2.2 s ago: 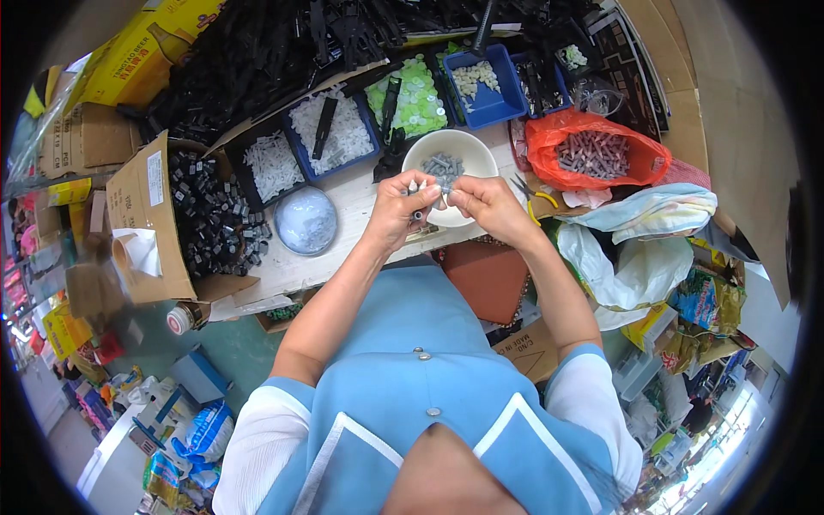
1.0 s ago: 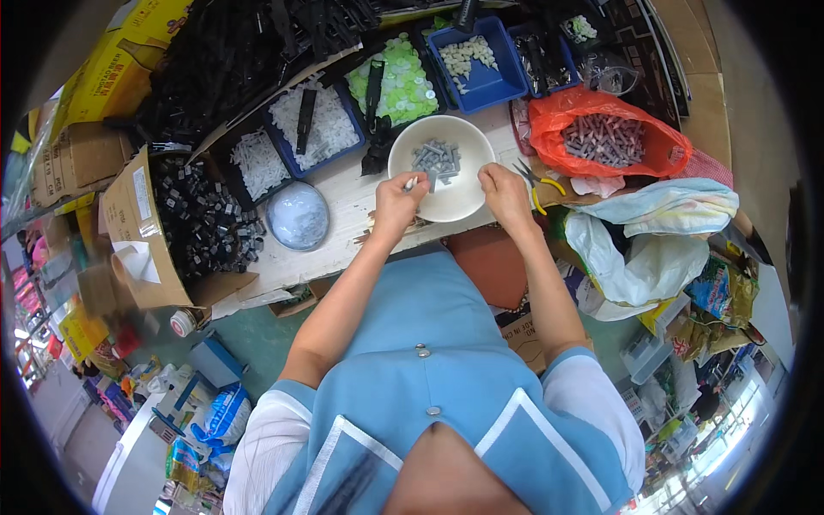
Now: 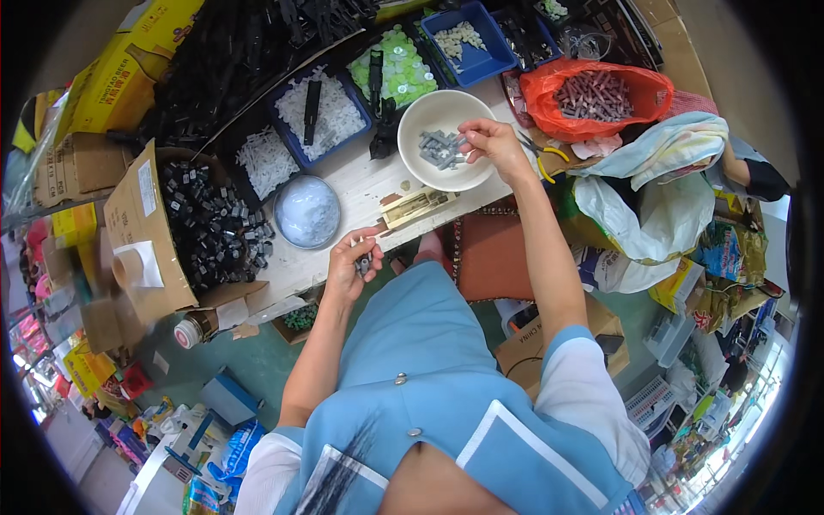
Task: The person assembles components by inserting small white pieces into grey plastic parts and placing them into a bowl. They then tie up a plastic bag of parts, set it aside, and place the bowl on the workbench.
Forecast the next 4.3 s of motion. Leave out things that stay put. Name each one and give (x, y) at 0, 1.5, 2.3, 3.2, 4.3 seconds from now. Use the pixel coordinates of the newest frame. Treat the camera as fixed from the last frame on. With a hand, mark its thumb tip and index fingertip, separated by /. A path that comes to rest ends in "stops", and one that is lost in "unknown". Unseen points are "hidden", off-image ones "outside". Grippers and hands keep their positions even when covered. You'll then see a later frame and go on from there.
bunch of grey plastic parts: (362, 260) (422, 190) (402, 202) (397, 210) (397, 185)
left hand: (372, 238)/(376, 235) (434, 163)/(442, 164) (406, 186)/(415, 174) (402, 193)/(411, 182) (401, 170)/(407, 160)
right hand: (470, 133)/(461, 132) (452, 134)/(443, 133) (445, 150)/(436, 144) (465, 135)/(458, 135) (478, 180)/(465, 179)

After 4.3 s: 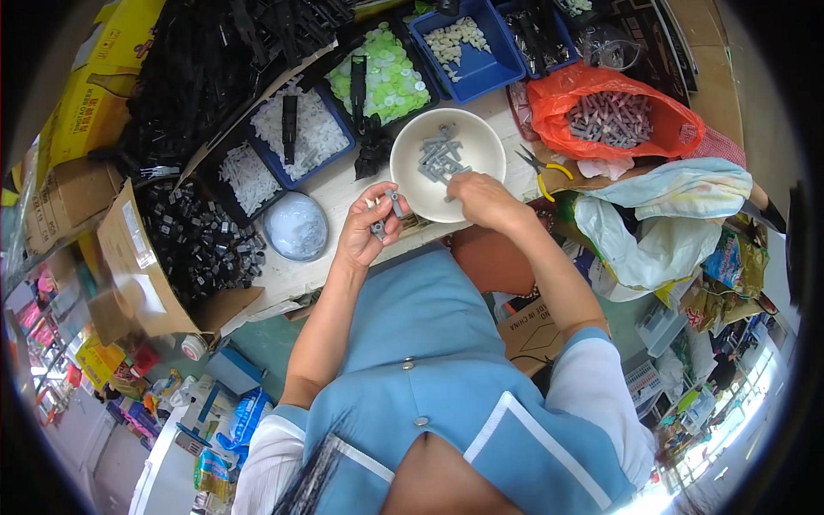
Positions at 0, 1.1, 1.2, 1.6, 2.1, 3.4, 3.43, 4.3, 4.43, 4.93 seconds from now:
bunch of grey plastic parts: (382, 216) (386, 206) (392, 202) (406, 169) (409, 156) (451, 144) (450, 148) (428, 175) (430, 175) (427, 182)
left hand: (387, 201)/(394, 187) (387, 192)/(397, 181) (391, 187)/(401, 181) (404, 154)/(416, 148) (412, 144)/(420, 138) (461, 130)/(465, 120) (460, 134)/(465, 123) (436, 167)/(435, 150) (437, 169)/(438, 153) (438, 177)/(440, 158)
right hand: (471, 200)/(457, 197) (532, 124)/(528, 112) (553, 95)/(549, 83) (586, 20)/(584, 18) (567, 6)/(562, 6) (503, 131)/(503, 124) (500, 136)/(499, 129) (462, 161)/(457, 157) (464, 159)/(463, 154) (463, 173)/(465, 164)

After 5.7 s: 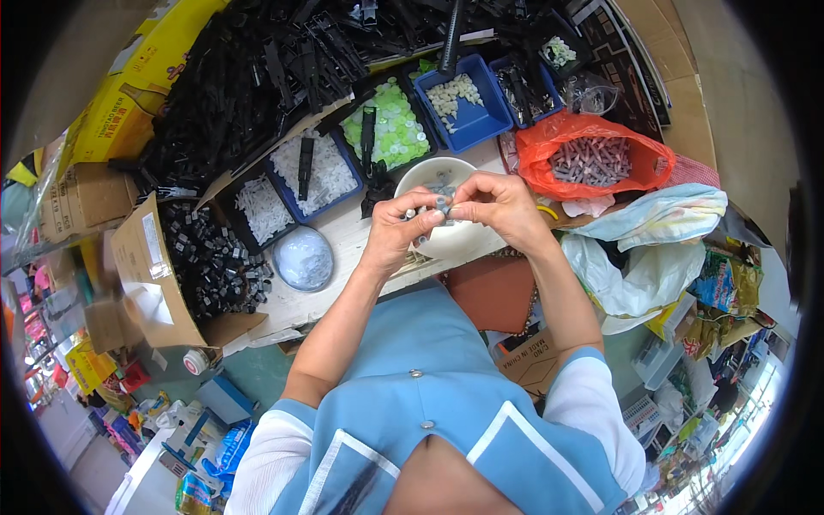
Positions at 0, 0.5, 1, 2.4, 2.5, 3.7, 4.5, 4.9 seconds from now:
bunch of grey plastic parts: (429, 216) (423, 208) (413, 191) (405, 185) (406, 184) (384, 258) (374, 281) (384, 282)
left hand: (441, 218)/(444, 207) (431, 201)/(440, 191) (417, 187)/(426, 179) (411, 180)/(420, 172) (411, 179)/(420, 170) (388, 252)/(394, 237) (380, 272)/(382, 256) (392, 276)/(392, 269)
right hand: (454, 211)/(459, 207) (497, 144)/(493, 142) (564, 68)/(562, 69) (567, 65)/(560, 60) (567, 62)/(561, 56) (412, 249)/(411, 242) (397, 267)/(401, 263) (407, 273)/(411, 269)

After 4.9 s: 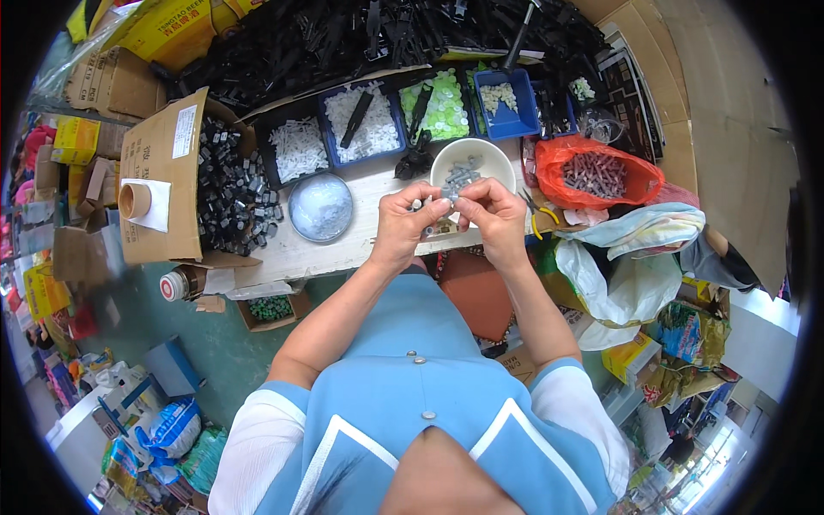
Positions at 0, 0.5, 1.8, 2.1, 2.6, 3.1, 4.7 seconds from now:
white bowl: (472, 182) (472, 182) (470, 187) (491, 201) (490, 304) (500, 289) (510, 283)
bunch of grey plastic parts: (435, 209) (444, 206) (412, 210) (396, 260) (378, 311) (397, 243) hidden
left hand: (446, 202)/(445, 199) (454, 195)/(454, 194) (399, 175)/(433, 181) (379, 223)/(421, 224) (389, 295)/(395, 298) (410, 235)/(407, 234) (410, 132)/(409, 129)
right hand: (459, 203)/(464, 200) (472, 194)/(470, 193) (494, 205)/(491, 206) (505, 236)/(503, 222) (492, 330)/(493, 317) (497, 312)/(504, 301) (504, 304)/(514, 296)

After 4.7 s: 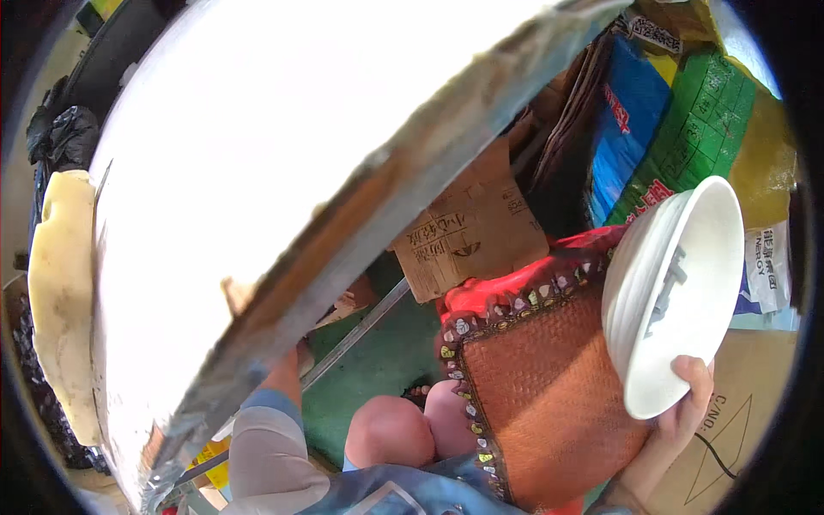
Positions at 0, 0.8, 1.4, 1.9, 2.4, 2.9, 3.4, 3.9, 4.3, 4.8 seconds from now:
white bowl: (675, 296) (672, 304) (654, 360) (630, 427) (632, 396) stops
translucent plastic bag of parts: hidden hidden hidden hidden hidden (361, 342) (395, 387) (398, 379) stops
left hand: (304, 176)/(302, 175) (364, 137)/(366, 132) (346, 135)/(346, 140) (328, 148)/(330, 152) (258, 159)/(263, 163) (308, 303)/(316, 307) (377, 375)/(380, 377) (383, 382)/(386, 381) (382, 394)/(383, 390) (395, 393)/(395, 384)
right hand: (690, 364)/(689, 314) (685, 365)/(688, 313) (697, 366)/(689, 342) (688, 378)/(687, 365) outside (410, 390)/(409, 380) (391, 381)/(393, 376) (410, 378)/(408, 378) (394, 390)/(398, 383) (407, 384)/(403, 379)

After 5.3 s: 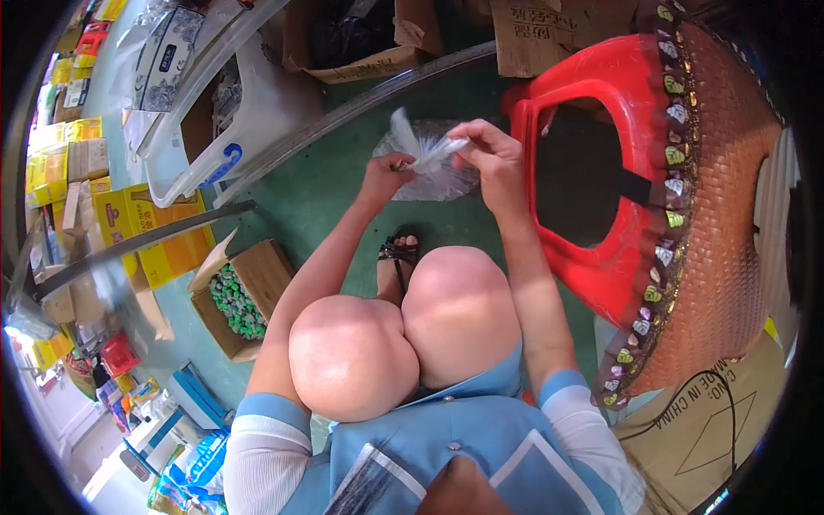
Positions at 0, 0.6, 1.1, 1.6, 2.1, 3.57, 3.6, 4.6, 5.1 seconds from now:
left hand: (410, 176)/(410, 164) (346, 160)/(346, 156) (447, 145)/(452, 151) (380, 176)/(406, 154) (335, 152)/(337, 146) (422, 137)/(428, 145) (424, 145)/(430, 147) (409, 144)/(420, 145) (436, 150)/(434, 141)
right hand: (454, 148)/(451, 133) (491, 133)/(480, 139) (485, 133)/(468, 132) (512, 132)/(501, 122) (493, 143)/(486, 127) (446, 139)/(435, 121) (441, 140)/(429, 123) (451, 130)/(452, 130) (456, 146)/(450, 140)

